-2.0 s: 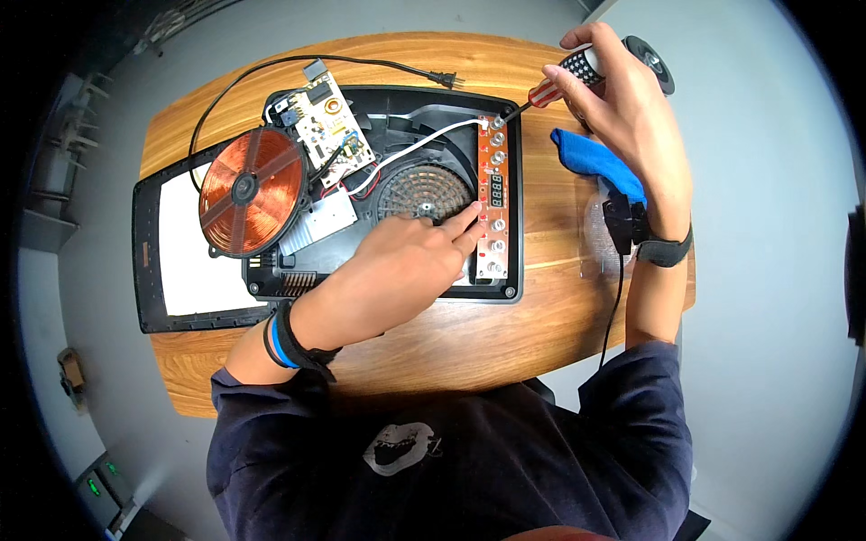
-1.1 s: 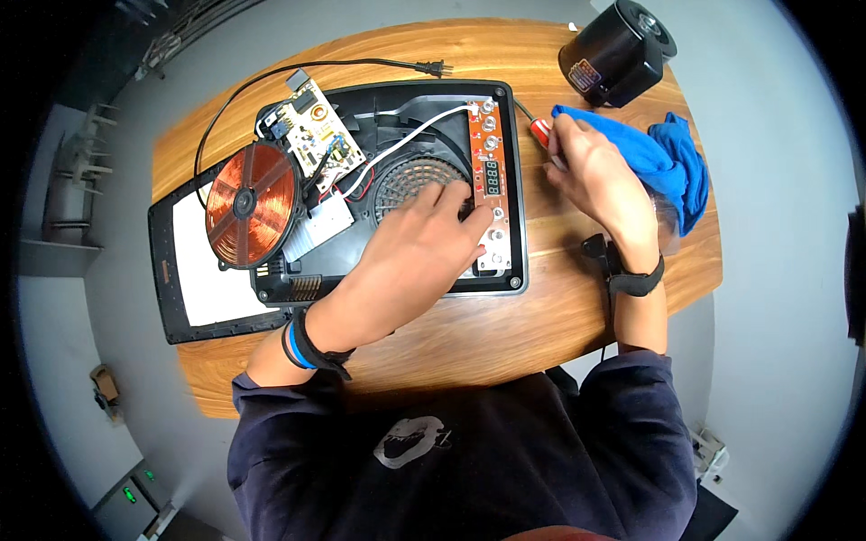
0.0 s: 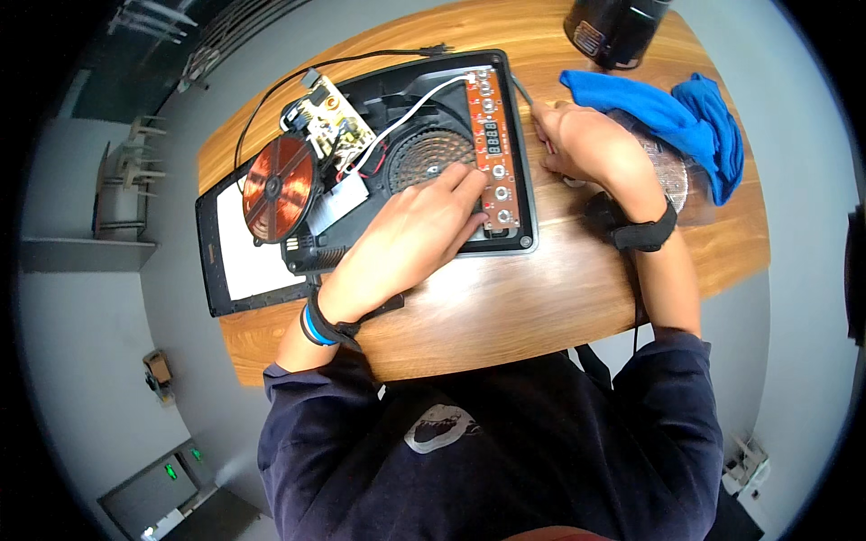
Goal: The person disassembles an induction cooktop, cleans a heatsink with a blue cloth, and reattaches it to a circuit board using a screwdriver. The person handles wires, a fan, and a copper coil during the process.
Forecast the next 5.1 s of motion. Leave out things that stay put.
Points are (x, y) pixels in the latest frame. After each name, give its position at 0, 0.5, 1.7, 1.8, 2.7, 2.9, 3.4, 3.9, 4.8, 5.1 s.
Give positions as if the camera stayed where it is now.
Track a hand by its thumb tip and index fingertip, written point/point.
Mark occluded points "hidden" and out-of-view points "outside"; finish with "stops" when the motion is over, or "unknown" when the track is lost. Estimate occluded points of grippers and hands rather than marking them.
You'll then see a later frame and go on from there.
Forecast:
red and white screwdriver: (529, 101) hidden hidden hidden hidden (513, 140) stops
cream main circuit board: (332, 124) (332, 124) (332, 124) (332, 124) (332, 124) (332, 124) (342, 115) (330, 96) (307, 104) (300, 113)
round copper coil: (277, 188) (288, 182) (286, 188) (284, 188) (288, 190) (288, 192) (285, 194) (285, 192) (261, 207) (261, 207)
left hand: (480, 222)/(484, 185) (300, 234)/(280, 167) (293, 252)/(279, 174) (297, 250)/(278, 172) (309, 248)/(280, 178) (308, 253)/(282, 180) (321, 248)/(289, 178) (311, 250)/(281, 178) (325, 141)/(326, 84) (317, 132)/(301, 93)
right hand: (545, 145)/(546, 125) (499, 196)/(479, 152) (511, 200)/(503, 159) (513, 199)/(503, 158) (520, 209)/(499, 161) (492, 164)/(468, 101) (358, 95)/(372, 84) (337, 92)/(336, 79) (303, 75)/(313, 84) (363, 149)/(377, 132)

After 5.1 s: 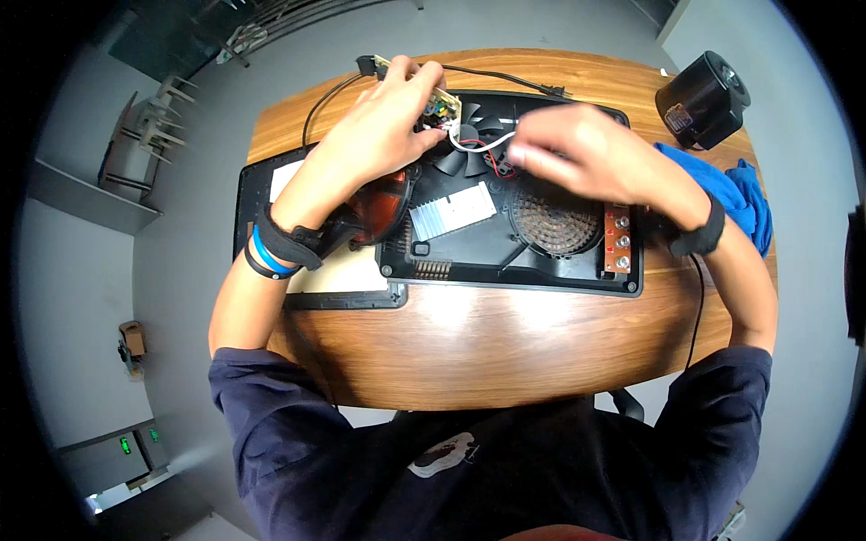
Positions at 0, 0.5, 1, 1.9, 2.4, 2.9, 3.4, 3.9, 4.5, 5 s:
cream main circuit board: (430, 103) (416, 92) (411, 92) (446, 131) stops
black cooling fan: (468, 141) (465, 148) (459, 152) (553, 199) (557, 199) (560, 190) (562, 195) (548, 196) stops
left hand: (440, 129)/(439, 82) (423, 113)/(412, 69) (418, 106)/(402, 65) (451, 148)/(466, 103) (509, 265)/(539, 209) (534, 263)/(570, 200) (505, 273)/(568, 226) (477, 308)/(514, 263) (471, 318)/(509, 267) (473, 323)/(512, 267)
right hand: (515, 164)/(521, 152) (484, 170)/(450, 118) (485, 181)/(452, 137) (574, 178)/(550, 166) (591, 232)/(570, 194) (595, 242)/(589, 220) (593, 235)/(593, 218) (578, 220)/(552, 198) (594, 222)/(556, 214) (583, 225)/(562, 212)

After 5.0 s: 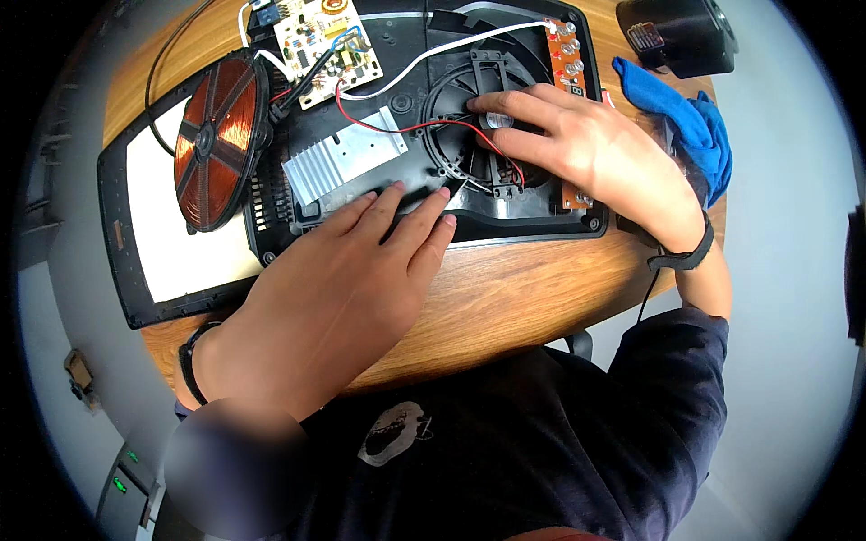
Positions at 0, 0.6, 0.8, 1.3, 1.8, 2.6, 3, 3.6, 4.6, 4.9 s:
left hand: (396, 299)/(439, 219) (432, 289)/(488, 207) (434, 278)/(483, 199) (436, 267)/(482, 193) (430, 260)/(469, 196) (431, 254)/(474, 193) (430, 264)/(474, 194) (426, 266)/(473, 194) (424, 267)/(474, 194) unknown
right hand: (532, 153)/(505, 135) (531, 167)/(503, 151) (531, 163)/(497, 145) (543, 165)/(490, 141) (541, 178)/(503, 142) (634, 128)/(636, 118) (671, 187)/(674, 167) (648, 173)/(647, 161) (638, 165)/(642, 157) (653, 169)/(661, 165)

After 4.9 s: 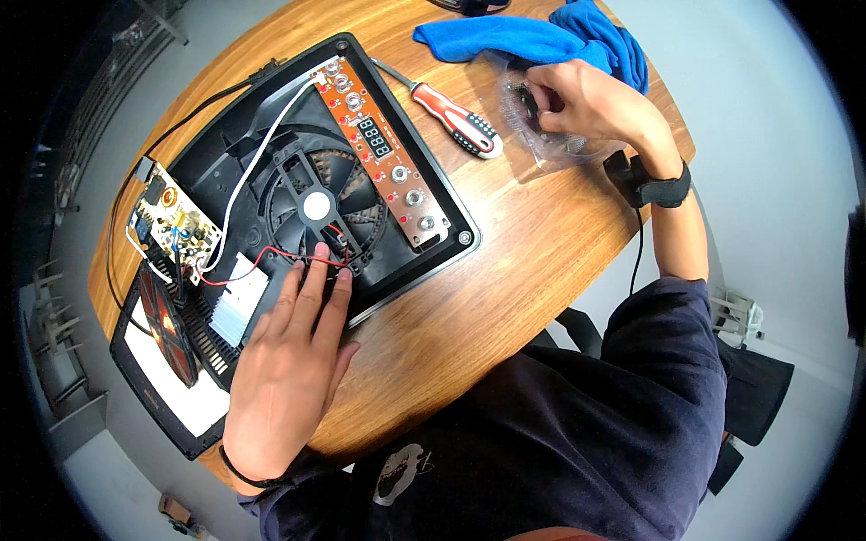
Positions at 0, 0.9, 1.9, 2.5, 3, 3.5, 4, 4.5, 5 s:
red and white screwdriver: (438, 107) (438, 107) (438, 107) (438, 107) (438, 107) (438, 107) (458, 113) (467, 106) (325, 45)
small metal screw: hidden hidden (538, 76) (253, 222) (238, 235) (214, 239) (220, 240) (216, 240) (212, 241)
right hand: (544, 115)/(549, 105) (544, 95)/(539, 85) (549, 83)/(549, 73) (270, 228)/(246, 207) (276, 228)/(240, 225) (354, 73)/(349, 60) (451, 98)/(438, 77) (461, 88)/(451, 76) (373, 61)/(349, 55)

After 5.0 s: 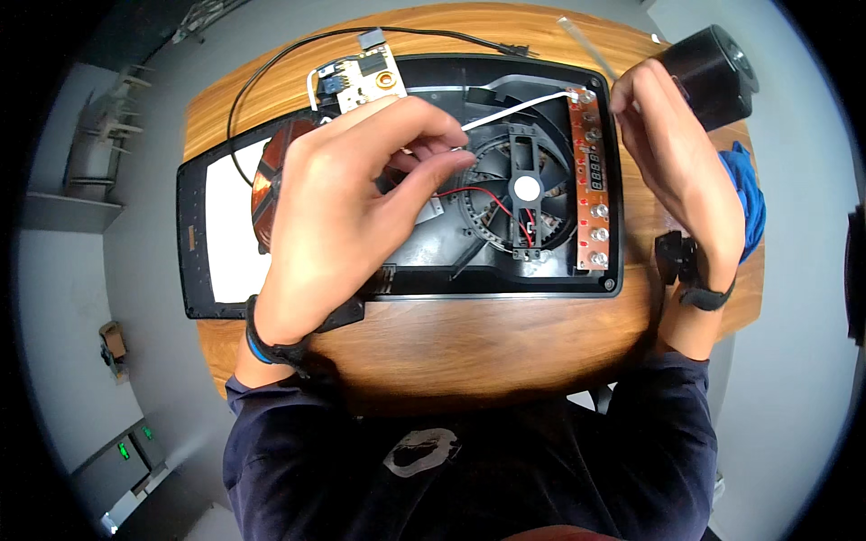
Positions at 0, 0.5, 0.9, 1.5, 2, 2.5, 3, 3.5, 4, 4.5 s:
red and white screwdriver: (620, 88) (571, 160) (569, 161) (567, 164) (564, 158) (606, 145) (618, 130) (610, 132) (606, 135) (595, 134)
small metal screw: (457, 149) (451, 141) (456, 145) (462, 156) (455, 146) (502, 129) (536, 118) (535, 128) (532, 129) (528, 130)
left hand: (452, 161)/(454, 142) (450, 156)/(436, 140) (446, 159)/(437, 140) (445, 164)/(445, 144) (444, 164)/(446, 139) (456, 186)/(474, 138) (511, 294)/(523, 210) stops
right hand: (629, 120)/(627, 107) (582, 177)/(567, 148) (591, 180)/(575, 158) (591, 181)/(571, 158) (581, 178)/(564, 154) (607, 164)/(596, 120) (634, 150)/(619, 122) (625, 137)/(600, 113) (621, 134)/(599, 107) (627, 127)/(601, 108)

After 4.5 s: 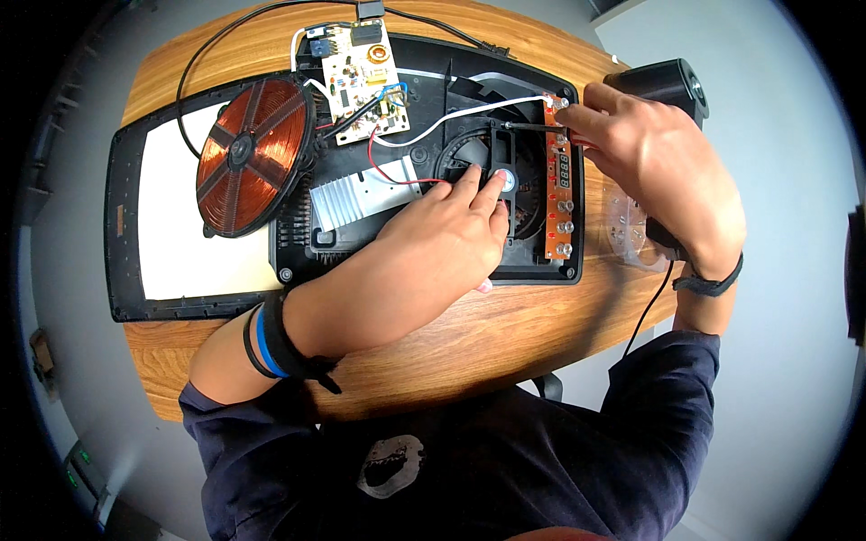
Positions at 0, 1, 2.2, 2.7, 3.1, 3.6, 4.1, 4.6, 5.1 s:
red and white screwdriver: (574, 135) (555, 97) (568, 85) (555, 81) (560, 93) (568, 108) (576, 96) (586, 95) (620, 135)
left hand: (477, 278)/(490, 201) (474, 275)/(490, 200) (474, 274)/(491, 198) (475, 275)/(492, 200) (478, 278)/(493, 200) (480, 275)/(493, 204) (485, 278)/(495, 207) (488, 278)/(492, 208) (449, 248)/(445, 216)
right hand: (601, 133)/(581, 114) (567, 112)/(564, 72) (588, 75)/(601, 48) (572, 81)/(586, 50) (564, 90)/(583, 60) (568, 91)/(599, 72) (573, 74)/(605, 40) (601, 51)/(629, 52) (632, 150)/(657, 145)

